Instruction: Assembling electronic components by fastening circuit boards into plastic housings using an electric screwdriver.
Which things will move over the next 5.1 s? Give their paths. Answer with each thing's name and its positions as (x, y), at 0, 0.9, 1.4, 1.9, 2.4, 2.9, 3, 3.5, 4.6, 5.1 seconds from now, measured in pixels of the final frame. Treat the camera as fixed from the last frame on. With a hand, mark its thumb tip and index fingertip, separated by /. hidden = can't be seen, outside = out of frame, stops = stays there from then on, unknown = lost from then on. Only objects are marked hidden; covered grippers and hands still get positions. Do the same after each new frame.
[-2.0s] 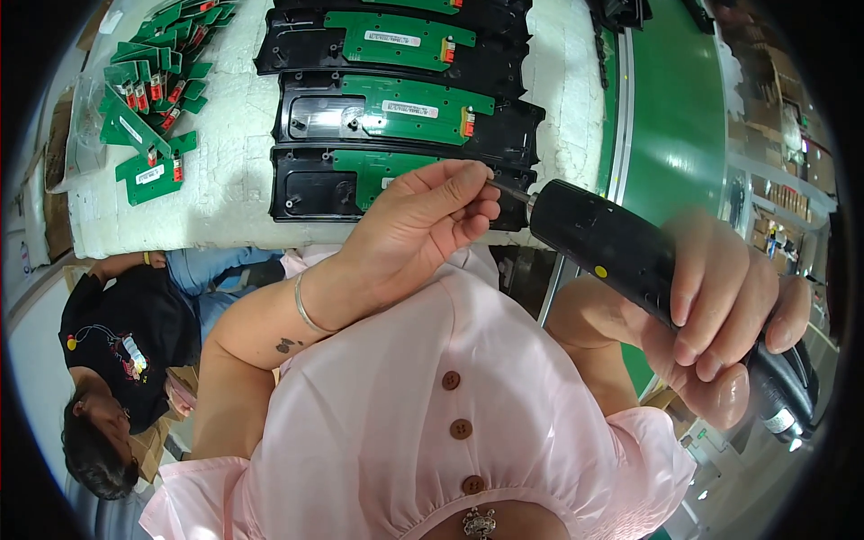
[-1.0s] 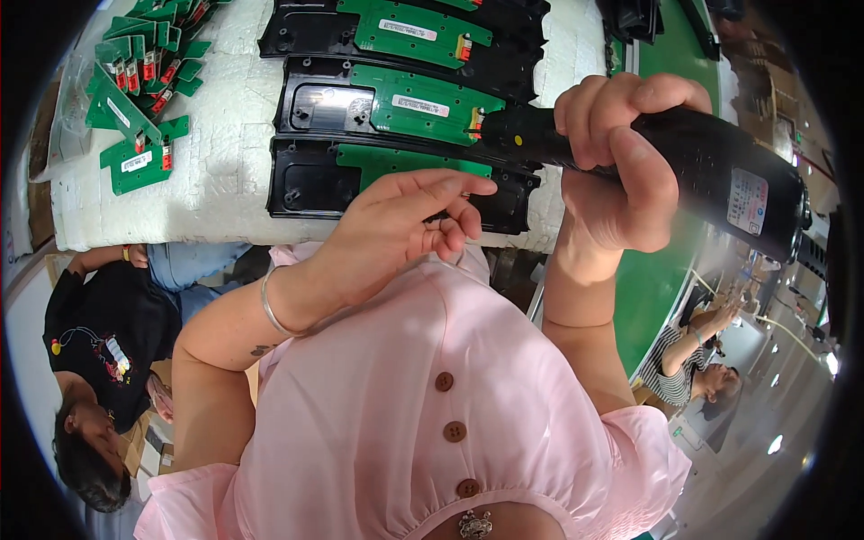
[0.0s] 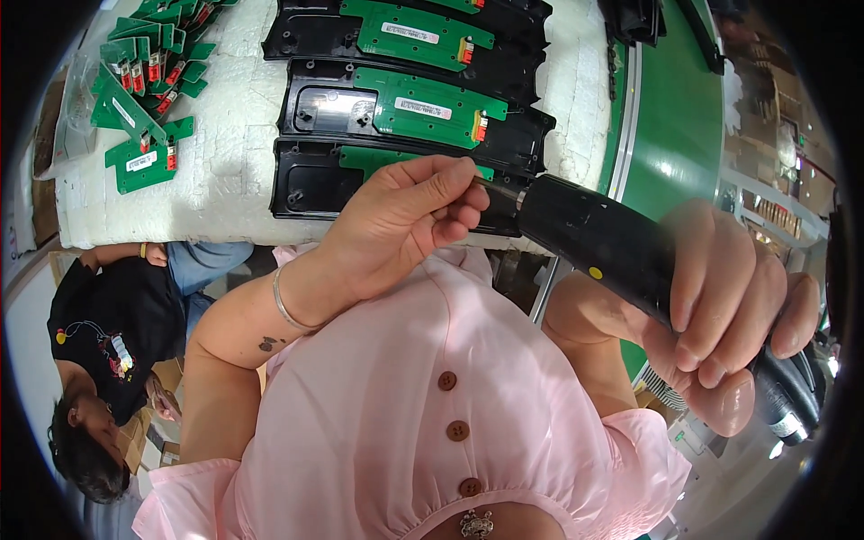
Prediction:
black electric screwdriver: (655, 270) (604, 129) (660, 253) (685, 169) (664, 116) (673, 188) (671, 242) (638, 89) (635, 187) (591, 23)
handful of small black screws: hidden hidden hidden (483, 210) hidden hidden hidden (445, 194) hidden (433, 183)
left hand: (449, 161)/(477, 171) (449, 185)/(470, 182) (447, 152)/(469, 146) (488, 158)/(523, 176) (476, 181)/(488, 195) (462, 146)/(483, 147) (460, 138)/(483, 140) (429, 140)/(475, 155) (400, 116)/(428, 120) (419, 126)/(471, 131)
right hand: (719, 382)/(771, 346) (543, 127)/(557, 52) (716, 365)/(771, 330) (683, 179)/(734, 134) (657, 103)/(666, 67) (741, 270)/(789, 234) (724, 354)/(770, 318) (626, 91)/outside (755, 348)/(820, 272) (609, 20)/outside

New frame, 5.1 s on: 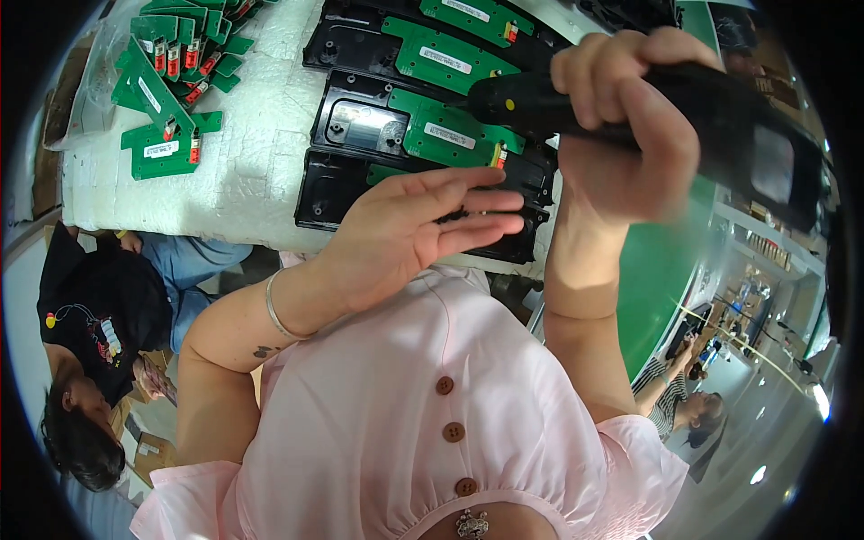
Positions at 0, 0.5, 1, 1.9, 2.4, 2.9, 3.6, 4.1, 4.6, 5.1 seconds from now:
black electric screwdriver: (635, 115) (615, 68) (657, 236) (571, 28) (562, 4) (639, 259) (604, 154) (626, 265) (607, 344) (614, 344)
handful of small black screws: (458, 215) hidden hidden hidden hidden hidden (417, 227) hidden hidden hidden
left hand: (454, 161)/(496, 169) (452, 174)/(482, 189) (431, 146)/(452, 148) (426, 178)/(460, 176) (409, 162)/(432, 152) (411, 146)/(439, 150) (447, 223)/(469, 223) (429, 204)/(449, 191) (442, 217)/(462, 225) (441, 217)/(457, 236)
right hand: (649, 113)/(661, 46) (564, 7)/(597, 4) (717, 363)/(799, 327) outside outside (734, 385)/(786, 350) (576, 145)/(581, 64) (649, 317)/(742, 311) (629, 458)/(707, 423) (642, 451)/(716, 423)

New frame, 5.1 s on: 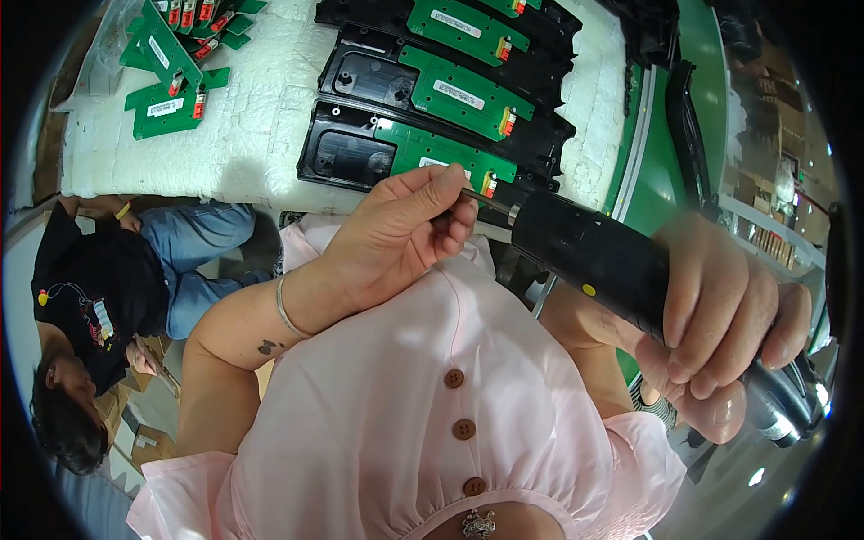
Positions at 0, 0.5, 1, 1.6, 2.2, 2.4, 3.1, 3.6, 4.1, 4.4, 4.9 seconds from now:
black electric screwdriver: (648, 283) (628, 222) (599, 175) (605, 184) (613, 234) (604, 154) (608, 146) (640, 277) (638, 227) (631, 215) (620, 191)
handful of small black screws: hidden (427, 235) (401, 214) (417, 213) (433, 213) (427, 222) hidden hidden (459, 236) (450, 239) hidden
left hand: (449, 168)/(465, 190) (436, 194)/(471, 203) (433, 204)/(452, 214) (417, 180)/(434, 182) (431, 156)/(472, 179) (437, 180)/(470, 191) (441, 189)/(461, 185) (459, 180)/(470, 183) (474, 195)/(500, 212) (465, 209)/(489, 219) (461, 211)/(474, 226)
right hand: (692, 406)/(769, 357) (662, 257)/(719, 209) (593, 171)/(608, 87) (627, 223)/(679, 146) (650, 302)/(723, 247) (606, 158)/(627, 70) (601, 174)/(665, 84) (692, 393)/(755, 347) (657, 259)/(702, 214) (640, 221)/(669, 161) (626, 195)/(644, 138)

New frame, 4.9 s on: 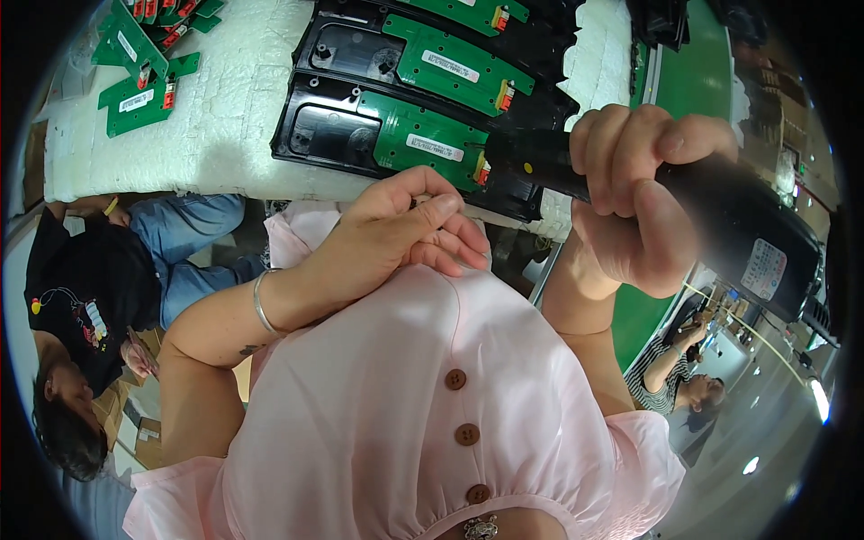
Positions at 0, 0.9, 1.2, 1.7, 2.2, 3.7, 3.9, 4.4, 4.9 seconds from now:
black electric screwdriver: (645, 189) (661, 287) (665, 190) (653, 154) (657, 278) (666, 220) (657, 311) (647, 284) (642, 281)
handful of small black screws: hidden hidden (463, 228) hidden hidden hidden hidden (454, 256) (459, 262)
left hand: (457, 200)/(472, 215) (486, 172)/(512, 186) (478, 188)/(502, 198) (471, 186)/(485, 201) (466, 165)/(484, 162) (476, 174)/(489, 178) (474, 177)/(491, 185) (473, 212)/(502, 231) (465, 221)/(477, 229)
right hand: (651, 193)/(678, 129) (695, 398)/(762, 362) (671, 201)/(718, 138) (654, 148)/(664, 84) (712, 390)/(767, 360) (670, 235)/(714, 203) (688, 409)/(741, 378) (649, 324)/(722, 294) (639, 279)/(676, 239)

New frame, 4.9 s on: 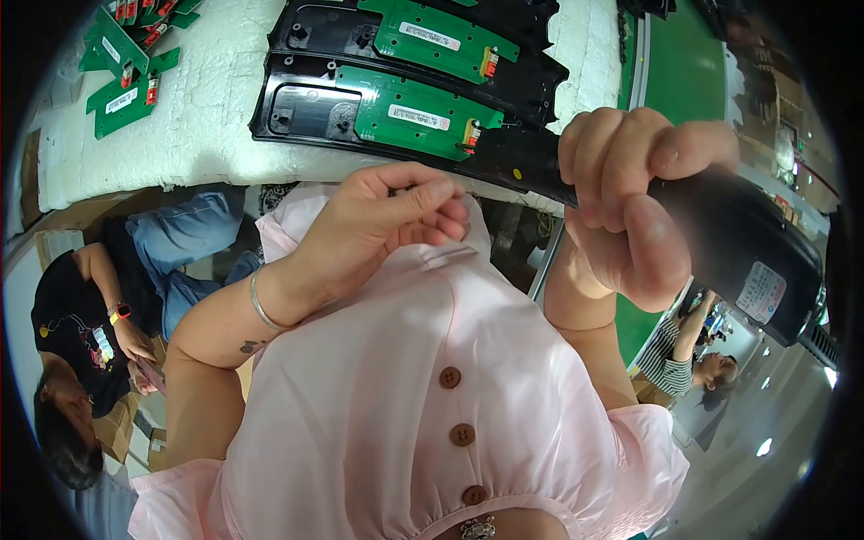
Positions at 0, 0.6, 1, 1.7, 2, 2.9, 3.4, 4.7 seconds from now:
black electric screwdriver: (645, 205) (621, 265) (721, 322) (671, 273) (651, 317) (258, 206) outside hidden
handful of small black screws: (431, 226) (437, 232) (441, 237) hidden hidden hidden (342, 215) (423, 206)
left hand: (435, 182)/(453, 192) (425, 159)/(449, 165) (442, 167)/(487, 198) (418, 187)/(440, 184) (410, 169)/(431, 169) (361, 190)/(411, 181) (344, 184)/(388, 187) (439, 153)/(490, 162)
right hand: (642, 206)/(676, 138) (685, 405)/(762, 363) (728, 371)/(801, 311) (632, 242)/(694, 129) (715, 450)/(797, 412) (546, 149)/outside unknown

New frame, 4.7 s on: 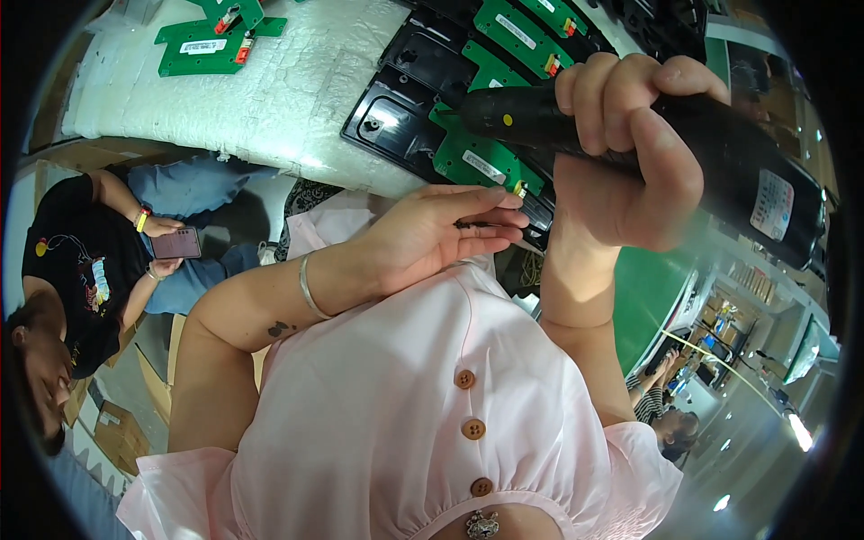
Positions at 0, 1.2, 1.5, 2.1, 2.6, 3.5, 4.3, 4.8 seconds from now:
black electric screwdriver: (641, 135) (671, 188) (631, 189) (676, 157) stops
black housing with circuit board: (462, 151) (462, 151) (462, 151) (490, 152) (539, 104) (556, 94) (558, 153) (635, 338)
black housing with circuit board: (486, 78) (486, 78) (486, 78) (486, 78) (504, 120) (538, 111) (557, 178) (637, 347)
black housing with circuit board: (505, 30) (505, 30) (505, 30) (505, 30) (531, 44) (545, 12) (563, 123) (636, 324)
black housing with circuit board: (543, 8) (543, 8) (543, 8) (543, 8) (543, 8) (541, 26) (588, 109) (643, 332)
right hand: (655, 134)/(669, 60) (682, 154)/(677, 142) (641, 161)/(646, 150) (525, 218)/(538, 173) (577, 97)/(585, 74) (546, 54)/(569, 6) (535, 179)/(519, 95) (646, 333)/(637, 330)

